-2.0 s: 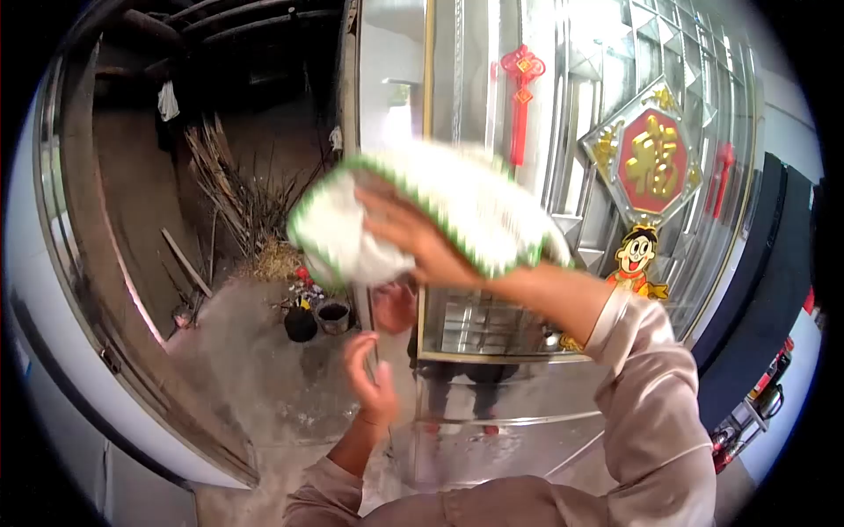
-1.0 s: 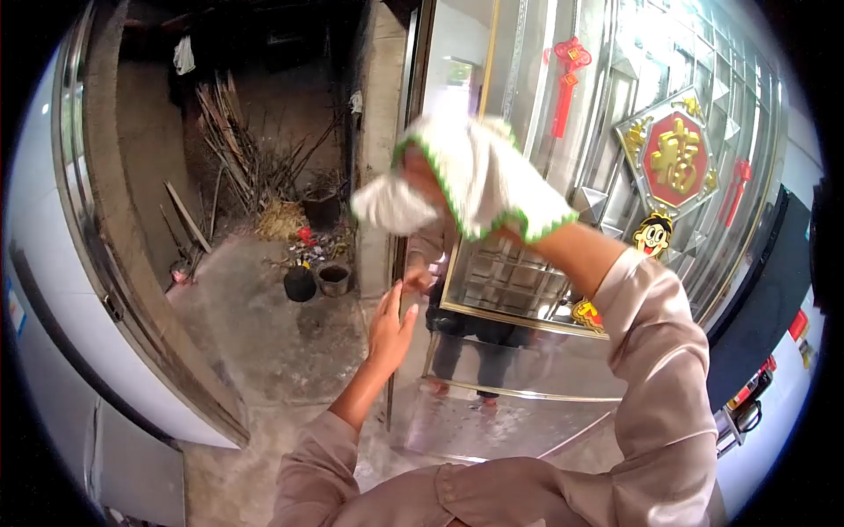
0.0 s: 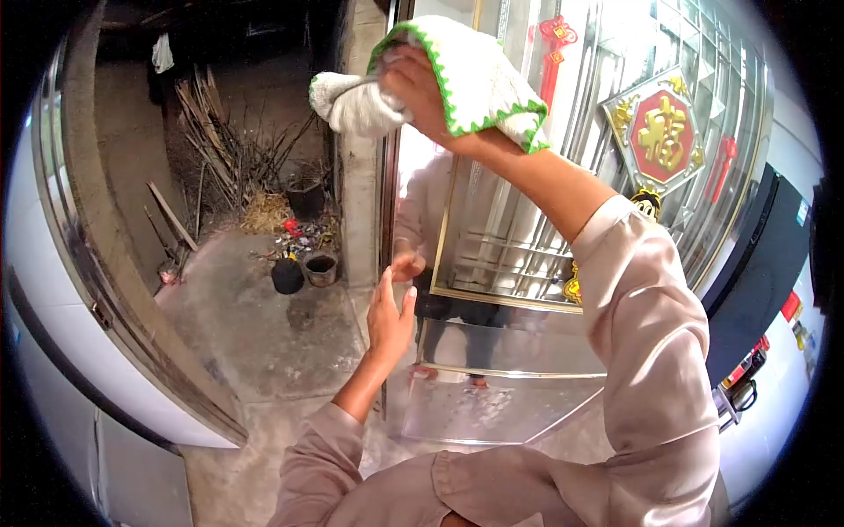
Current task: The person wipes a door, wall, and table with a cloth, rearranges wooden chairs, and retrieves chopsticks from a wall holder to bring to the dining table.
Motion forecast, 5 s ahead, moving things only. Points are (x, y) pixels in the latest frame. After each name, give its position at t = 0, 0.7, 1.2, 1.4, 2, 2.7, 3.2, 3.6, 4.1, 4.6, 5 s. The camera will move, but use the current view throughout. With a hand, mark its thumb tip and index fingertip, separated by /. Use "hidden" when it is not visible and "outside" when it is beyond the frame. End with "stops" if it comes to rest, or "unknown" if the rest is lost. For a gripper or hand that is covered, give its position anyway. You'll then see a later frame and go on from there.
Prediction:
white cloth with green trim: (442, 82) (442, 69) (556, 2) (627, 52) (594, 219) outside (751, 137) (676, 170) (576, 301) (487, 333) (602, 338)
left hand: (412, 292)/(388, 270) (411, 291)/(389, 266) (413, 290)/(394, 265) (414, 291)/(393, 268) (441, 281)/(402, 249) (428, 274)/(392, 248) (433, 271)/(394, 248) (437, 269)/(399, 246) (443, 267)/(400, 245) (431, 266)/(393, 246) (435, 267)/(395, 248)
right hand: (402, 91)/(391, 71) (419, 93)/(409, 67) (527, 3)/outside (540, 26)/outside (582, 218)/(574, 189) outside (727, 66)/(731, 54) (680, 158)/(687, 139) (573, 306)/(584, 282) (477, 356)/(469, 323) (607, 341)/(616, 328)

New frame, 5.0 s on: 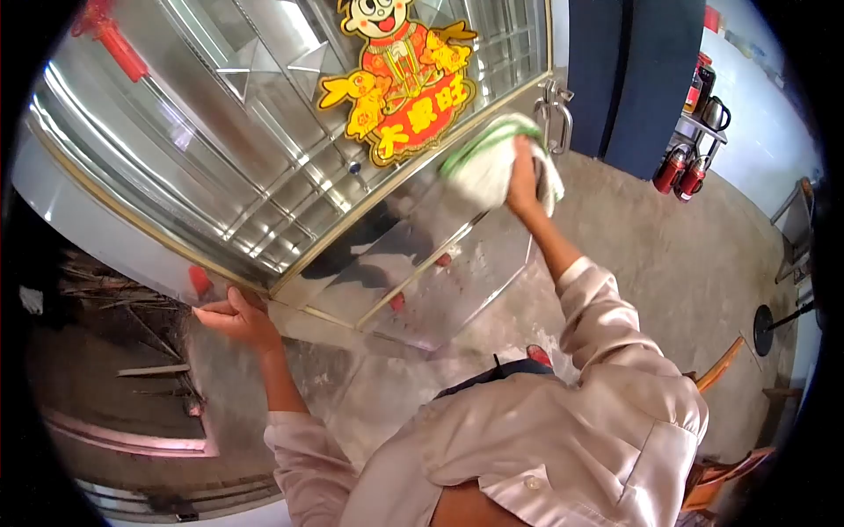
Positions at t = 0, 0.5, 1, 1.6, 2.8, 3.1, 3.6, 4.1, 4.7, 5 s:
white cloth with green trim: (498, 165) (422, 281) (471, 244) (530, 214) (443, 287) (562, 177) (506, 253) (364, 341) (330, 299) (314, 358)
left hand: (229, 288)/(199, 300) (227, 292)/(201, 305) (228, 288)/(207, 301) (225, 290)/(204, 306) (222, 284)/(214, 298) (216, 298)/(197, 310) (213, 302)/(192, 316) (218, 294)/(194, 308) (291, 333)/(266, 324) (266, 361)/(265, 357)
right hand: (506, 163)/(506, 142) (379, 292)/(388, 312) (453, 223)/(461, 227) (504, 212)/(508, 219) (451, 273)/(446, 271) (545, 186)/(543, 184) (487, 252)/(487, 252) (365, 340)/(361, 342) (332, 346)/(323, 325) (300, 316)/(267, 307)

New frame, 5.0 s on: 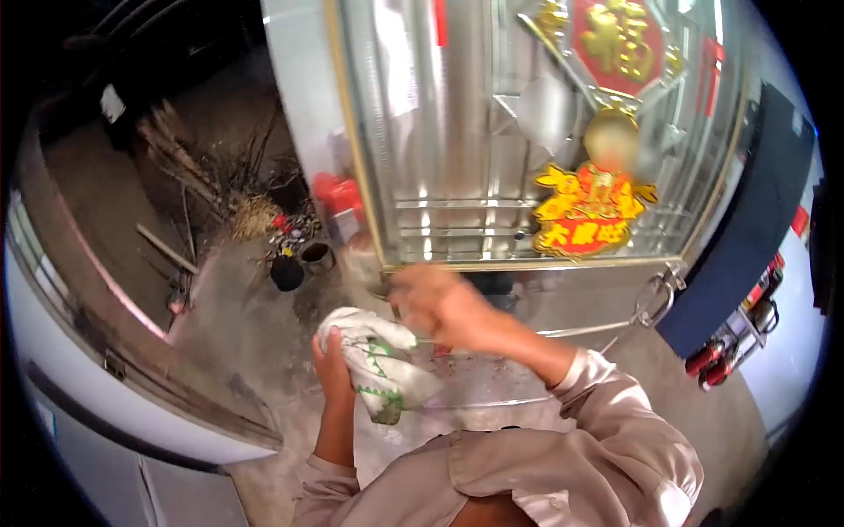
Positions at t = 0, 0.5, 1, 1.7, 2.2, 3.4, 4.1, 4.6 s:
white cloth with green trim: (373, 358) (312, 233) (327, 314) outside outside (351, 344) (345, 335) (247, 79)
left hand: (332, 332)/(326, 328) (314, 217)/(298, 198) (331, 306)/(313, 283) unknown
right hand: (421, 321)/(402, 297) (496, 207)/(487, 171) (493, 218)/(487, 181) (499, 226)/(492, 185) (500, 228)/(493, 187) (479, 208)/(476, 173) (486, 208)/(478, 174) (491, 214)/(487, 178)

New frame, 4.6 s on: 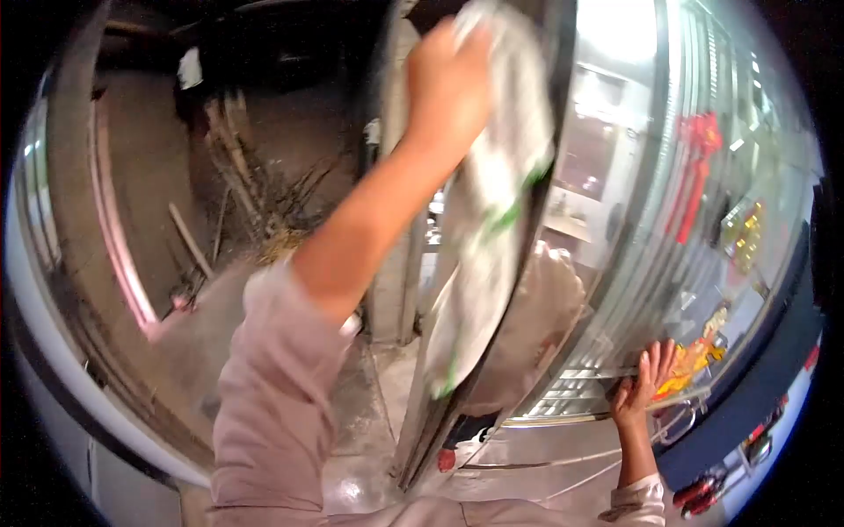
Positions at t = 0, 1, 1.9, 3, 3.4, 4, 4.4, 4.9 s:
white cloth with green trim: (494, 178) (406, 489) outside hidden hidden (55, 371) hidden (102, 420)
left hand: (493, 47)/(496, 56) (399, 475)/(391, 466) outside unknown
right hand: (632, 376)/(646, 351) (631, 410)/(637, 388) outside unknown

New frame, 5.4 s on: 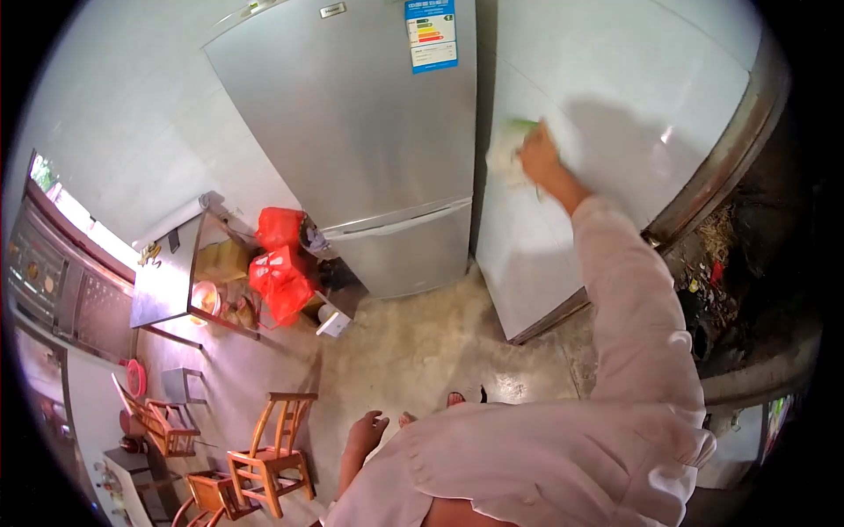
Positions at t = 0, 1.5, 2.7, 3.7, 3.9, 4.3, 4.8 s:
white cloth with green trim: (514, 152) (371, 365) (168, 267) (162, 297) (168, 267) (161, 291) (156, 272)
left hand: (387, 421)/(379, 415) (314, 428)/(313, 425) (213, 380)/(217, 383) (179, 370)/(183, 374) (165, 381)/(168, 384) (170, 385)/(174, 387) (159, 377)/(162, 380)
right hand: (530, 164)/(530, 158) (375, 352)/(375, 358) (174, 277)/(172, 271) (172, 294)/(165, 298) (172, 275)/(167, 272) (167, 299)/(161, 297) (151, 281)/(151, 273)

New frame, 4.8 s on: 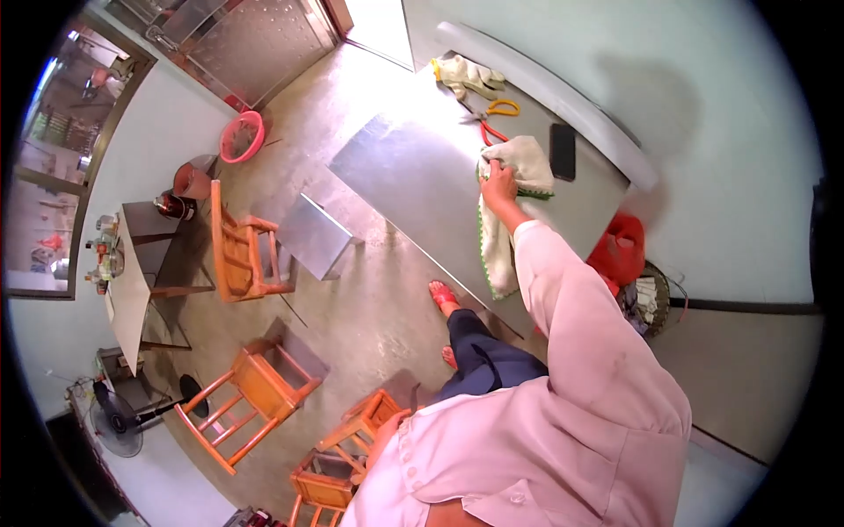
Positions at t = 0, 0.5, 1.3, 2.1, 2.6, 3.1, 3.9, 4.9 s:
white cloth with green trim: (512, 184) (463, 166) (437, 177) (429, 185) (433, 186) (442, 184) (450, 185) (429, 186)
left hand: (403, 415)/(397, 408) (386, 366)/(380, 360) (272, 303)/(277, 289) (75, 348)/(68, 339) (114, 316)/(122, 304) (214, 313)/(219, 308) (239, 329)/(243, 327) (235, 339)/(238, 338)
right hand: (482, 181)/(493, 167) (432, 167)/(439, 147) (424, 203)/(416, 184) (392, 209)/(406, 201) (401, 208)/(410, 206) (408, 203)/(417, 200) (413, 205)/(421, 200) (394, 200)/(402, 187)

